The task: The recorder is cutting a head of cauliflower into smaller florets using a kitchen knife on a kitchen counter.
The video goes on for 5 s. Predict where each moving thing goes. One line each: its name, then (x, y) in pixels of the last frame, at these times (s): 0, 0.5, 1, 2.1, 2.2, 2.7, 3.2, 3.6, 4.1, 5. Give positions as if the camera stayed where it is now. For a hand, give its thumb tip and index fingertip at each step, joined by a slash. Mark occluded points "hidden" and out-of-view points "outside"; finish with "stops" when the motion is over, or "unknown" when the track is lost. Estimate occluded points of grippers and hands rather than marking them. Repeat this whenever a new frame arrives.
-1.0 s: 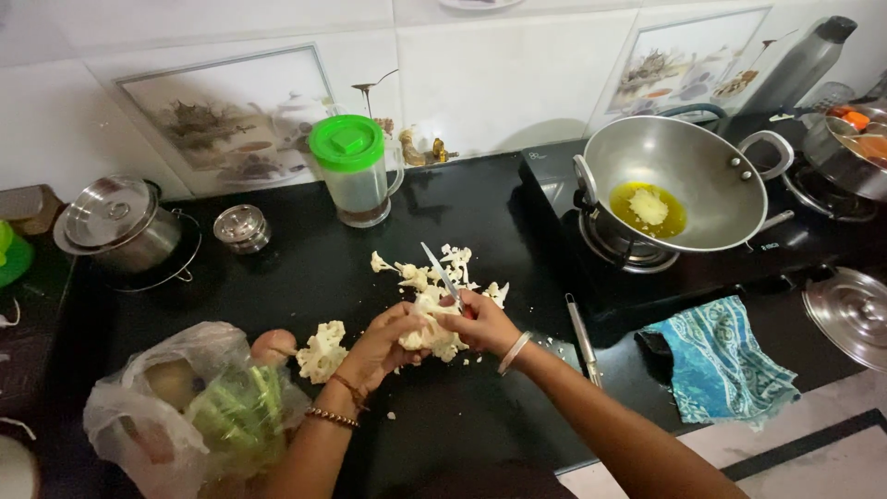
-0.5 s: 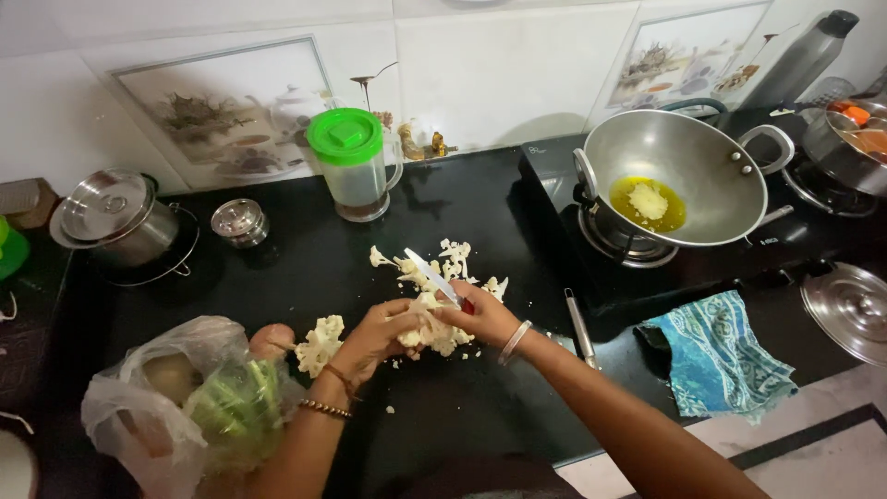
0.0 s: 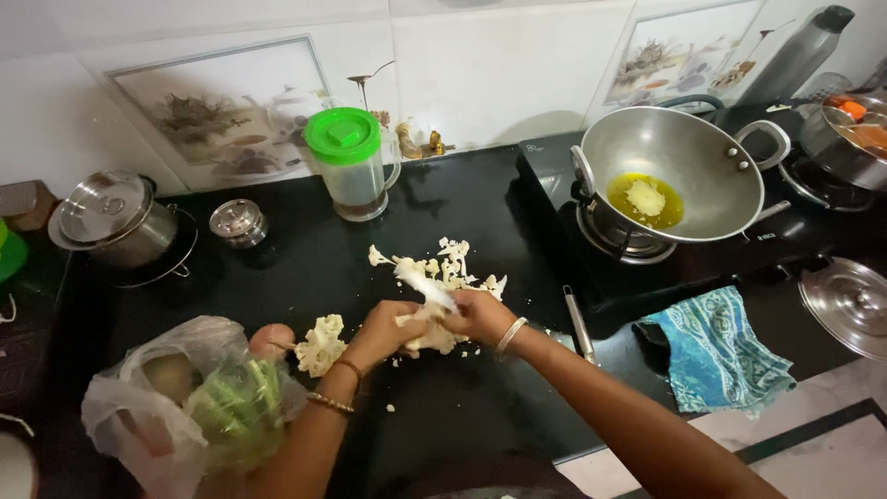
kitchen knife with red handle: (437, 294) (462, 274) (467, 280) (458, 274) (459, 274) (438, 283) (429, 276) (436, 282) (444, 307) (469, 275)
white cauliflower piece: (431, 328) (397, 323) (438, 295) (445, 301) (445, 300) (451, 299) (444, 294) (451, 292) (411, 310) (464, 296)
left hand: (429, 320)/(432, 315) (402, 320)/(392, 309) (447, 307)/(438, 289) (422, 296)/(447, 287) (424, 297)/(449, 287) (428, 297)/(446, 293) (426, 294)/(445, 281) (435, 303)/(437, 313) (425, 304)/(426, 301) (457, 303)/(461, 282)
right hand: (439, 319)/(438, 319) (453, 302)/(454, 302) (452, 291)/(441, 286) (436, 324)/(465, 301) (436, 323)/(463, 301) (439, 318)/(448, 315) (442, 307)/(437, 318) (450, 308)/(469, 304) (459, 300)/(458, 334) (477, 299)/(471, 262)

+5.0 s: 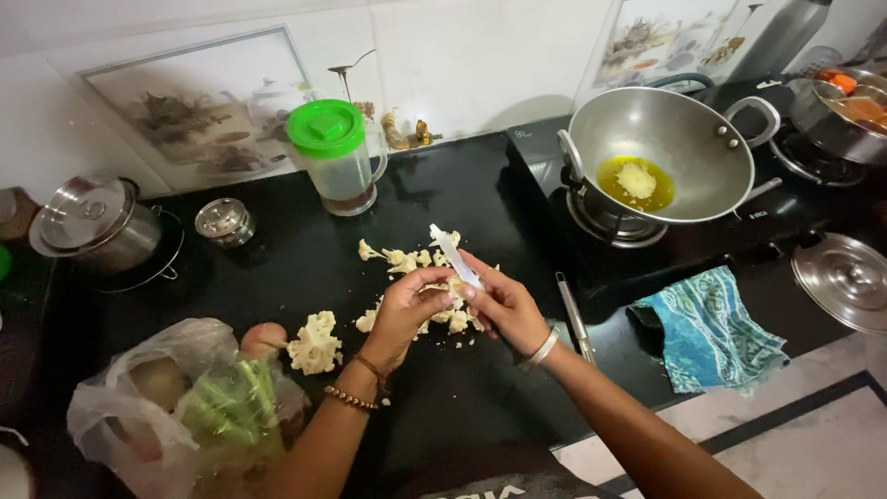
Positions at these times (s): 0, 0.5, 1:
kitchen knife with red handle: (460, 266) (454, 269) (448, 280)
left hand: (449, 295)/(453, 273) (450, 298)/(455, 277) (452, 301)/(455, 291)
right hand: (469, 290)/(462, 253) (464, 298)/(456, 260) (461, 305)/(449, 284)

